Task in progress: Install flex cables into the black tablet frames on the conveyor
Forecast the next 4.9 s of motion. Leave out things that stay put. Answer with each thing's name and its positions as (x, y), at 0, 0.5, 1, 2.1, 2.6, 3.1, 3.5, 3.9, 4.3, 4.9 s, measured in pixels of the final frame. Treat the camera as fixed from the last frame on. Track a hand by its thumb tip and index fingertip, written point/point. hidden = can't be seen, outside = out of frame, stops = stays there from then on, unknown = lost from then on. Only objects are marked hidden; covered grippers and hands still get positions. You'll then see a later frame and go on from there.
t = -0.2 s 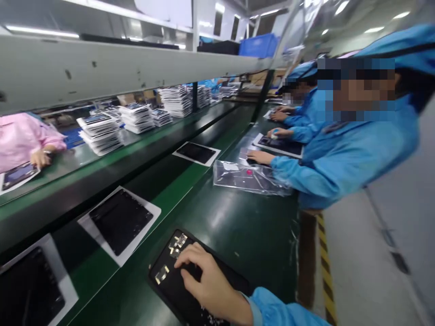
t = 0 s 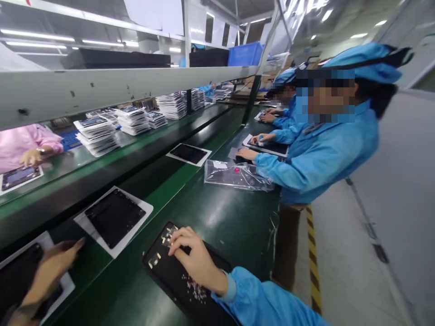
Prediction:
black tablet frame on white sheet: (114, 217) (107, 222) (101, 226) outside outside stops
right hand: (174, 246)/(170, 255) (171, 241)/(168, 239) (174, 244)/(173, 245) (178, 243)/(174, 241) (178, 289)/(185, 284) (179, 284)/(181, 268) (181, 282)/(183, 269) (176, 287)/(178, 272) outside/(156, 320) outside

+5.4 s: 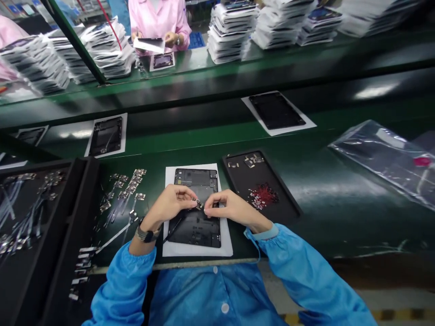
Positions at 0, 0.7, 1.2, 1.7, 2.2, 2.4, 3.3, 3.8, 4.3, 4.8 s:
flex cable with small circuit board: (188, 214) (191, 214) (190, 214) (190, 215) (190, 217) (190, 215) (185, 190) (197, 195) (219, 205) (221, 207)
left hand: (199, 205)/(197, 201) (201, 206)/(200, 204) (200, 206)/(198, 204) (201, 207)/(198, 204) (204, 210)/(200, 206) (201, 204)/(198, 202) (178, 188)/(175, 181) (195, 200)/(188, 190) (211, 217)/(206, 211) (218, 223)/(207, 217)
right hand: (203, 212)/(206, 214) (203, 211)/(205, 214) (202, 210)/(205, 212) (202, 211)/(204, 212) (202, 212)/(205, 214) (205, 208)/(205, 206) (210, 225)/(210, 225) (212, 223)/(208, 224) (213, 223)/(211, 227) (214, 225)/(214, 230)

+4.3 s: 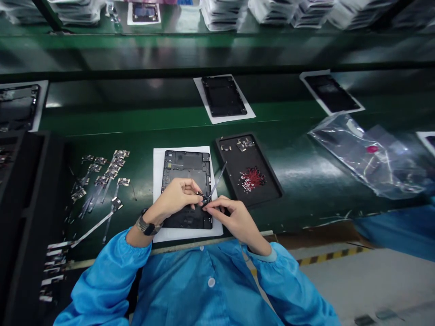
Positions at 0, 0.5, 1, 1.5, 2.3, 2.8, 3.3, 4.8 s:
black tablet frame on white sheet: (224, 96) (224, 96) (224, 96) (224, 96) (224, 96) (224, 96) (224, 96) (168, 90)
flex cable with small circuit board: (213, 188) (215, 191) (216, 194) (215, 195) (216, 196) (216, 196) (215, 194) (184, 185)
left hand: (206, 200)/(200, 195) (213, 206)/(201, 200) (207, 205)/(201, 202) (208, 207)/(202, 204) (216, 210)/(203, 206) (214, 210)/(202, 206) (211, 209)/(201, 206) (172, 140)/(172, 141)
right hand: (207, 207)/(204, 210) (208, 208)/(207, 213) (208, 208)/(208, 216) (207, 210)/(208, 217) (206, 211)/(208, 217) (206, 212)/(207, 217) (207, 212)/(206, 215) (185, 90)/(188, 94)

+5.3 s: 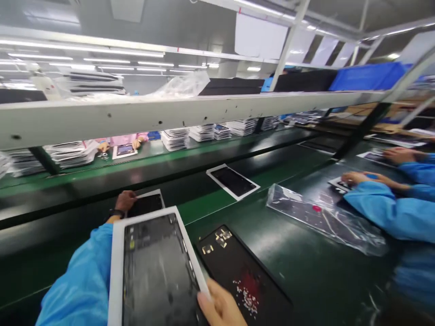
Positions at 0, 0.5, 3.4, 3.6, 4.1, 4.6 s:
black tablet frame on white sheet: (144, 206) (137, 214) (84, 260) stops
black tablet frame on white sheet: (158, 274) (177, 322) outside stops
left hand: (141, 190)/(138, 189) (129, 193)/(128, 192) outside outside/(162, 322) (171, 323)/(168, 321) outside
right hand: (190, 290)/(192, 300) outside (209, 291)/(211, 296) outside outside outside

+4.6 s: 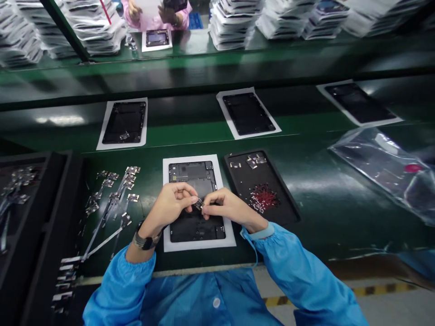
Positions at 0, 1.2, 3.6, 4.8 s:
flex cable with small circuit board: (192, 208) (186, 213) (194, 222) (207, 213)
left hand: (200, 199)/(197, 197) (201, 198)/(195, 197) (189, 223)/(186, 218) (205, 230)/(195, 229)
right hand: (199, 210)/(204, 217) (200, 208)/(199, 210) (206, 232)/(210, 231) (207, 233)/(208, 238)

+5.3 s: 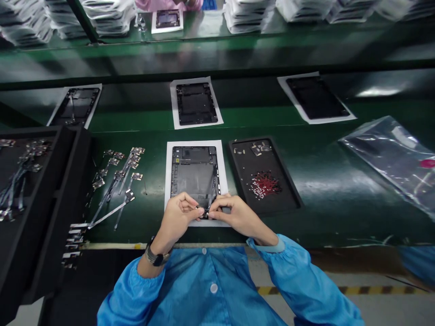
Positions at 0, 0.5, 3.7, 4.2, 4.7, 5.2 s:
black tablet frame on white sheet: (194, 181) (194, 181) (175, 102) (147, 102) stops
black tablet frame on white sheet: (196, 103) (196, 103) hidden (189, 164) (198, 182) (193, 178)
flex cable with small circuit board: (209, 195) (209, 195) (160, 112) stops
left hand: (208, 209)/(196, 207) (209, 210)/(196, 207) (157, 71)/(157, 74) (175, 165)/(166, 153) (169, 209)/(171, 197) (174, 213)/(171, 200)

